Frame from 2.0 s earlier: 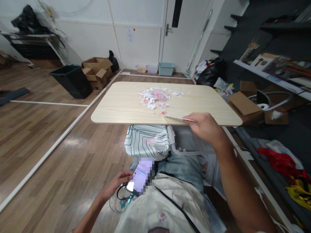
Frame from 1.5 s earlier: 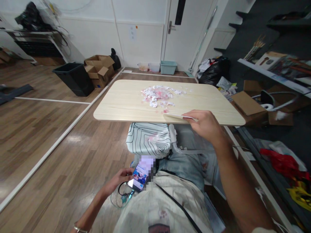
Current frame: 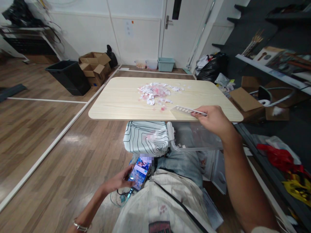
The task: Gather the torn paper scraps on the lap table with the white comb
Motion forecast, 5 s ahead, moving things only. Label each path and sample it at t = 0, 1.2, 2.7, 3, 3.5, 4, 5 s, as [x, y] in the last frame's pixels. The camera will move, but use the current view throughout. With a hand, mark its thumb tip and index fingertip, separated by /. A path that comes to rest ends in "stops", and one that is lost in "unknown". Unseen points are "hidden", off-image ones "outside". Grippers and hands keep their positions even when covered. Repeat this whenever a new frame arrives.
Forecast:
white slotted plastic comb: [190, 111] [166, 109] [170, 114] stops
left hand: [136, 184]/[142, 170] [135, 183]/[142, 170] [138, 177]/[141, 169] [139, 176]/[142, 168] [136, 176]/[139, 171] [138, 174]/[140, 170] [134, 175]/[138, 171]
right hand: [191, 113]/[189, 115] [176, 110]/[168, 115] [177, 115]/[171, 119] [177, 115]/[172, 120] stops

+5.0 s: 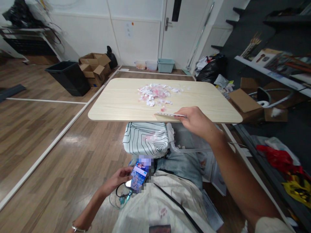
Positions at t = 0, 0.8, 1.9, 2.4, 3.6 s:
left hand: [133, 176]/[137, 173] [137, 175]/[139, 172] [133, 168]/[131, 168] [115, 106]/[113, 108] [118, 116]/[118, 105]

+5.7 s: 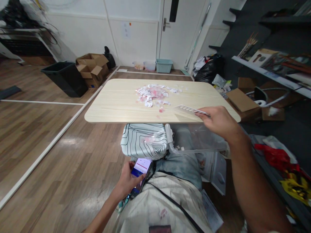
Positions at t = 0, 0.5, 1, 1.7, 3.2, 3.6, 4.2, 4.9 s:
white slotted plastic comb: [192, 111] [196, 114] [195, 113] [194, 114] [194, 113] [194, 114] [194, 115] [191, 117]
right hand: [197, 112]/[192, 118] [200, 115]/[201, 123] [200, 115]/[199, 123] [200, 116]/[197, 123] [199, 116]/[195, 120] [200, 116]/[195, 120] [200, 117]/[194, 120] [197, 120]/[191, 123]

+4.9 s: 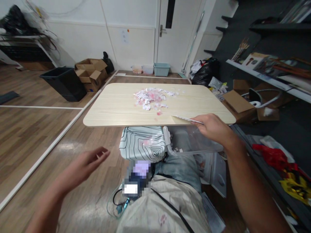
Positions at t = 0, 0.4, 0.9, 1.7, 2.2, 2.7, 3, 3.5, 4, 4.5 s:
white slotted plastic comb: [188, 120] [180, 121] [167, 122] [163, 123] [164, 122] [155, 132] [146, 129] [146, 130] [157, 124] [193, 115]
right hand: [194, 122]/[188, 125] [186, 123]/[183, 129] [175, 124]/[170, 128] [168, 125]/[175, 133] [169, 124]/[168, 132] [153, 132]/[146, 134] [151, 131]/[146, 133] [150, 131]/[147, 135] [161, 127]/[157, 126] [191, 121]/[189, 121]

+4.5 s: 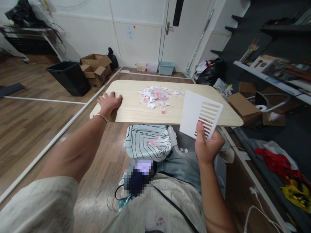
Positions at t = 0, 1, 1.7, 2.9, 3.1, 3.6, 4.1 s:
white slotted plastic comb: [201, 115] [191, 109] [180, 121] [194, 110] [187, 117] [184, 116] [186, 114]
right hand: [198, 121]/[196, 122] [193, 113]/[191, 110] [188, 126]/[178, 119] [198, 113]/[200, 108] [188, 117]/[190, 117] [186, 118]/[185, 117] [189, 114]/[189, 117]

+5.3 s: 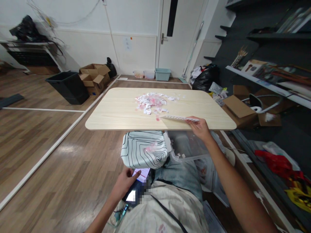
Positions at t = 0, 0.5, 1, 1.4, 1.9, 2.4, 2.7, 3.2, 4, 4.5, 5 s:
smartphone with cable: [136, 185] [136, 186] [135, 187] [134, 189] [132, 189] [130, 191] [130, 191] [129, 192] [128, 192] [128, 192] hidden
left hand: [141, 168]/[132, 175] [141, 166]/[137, 167] unknown

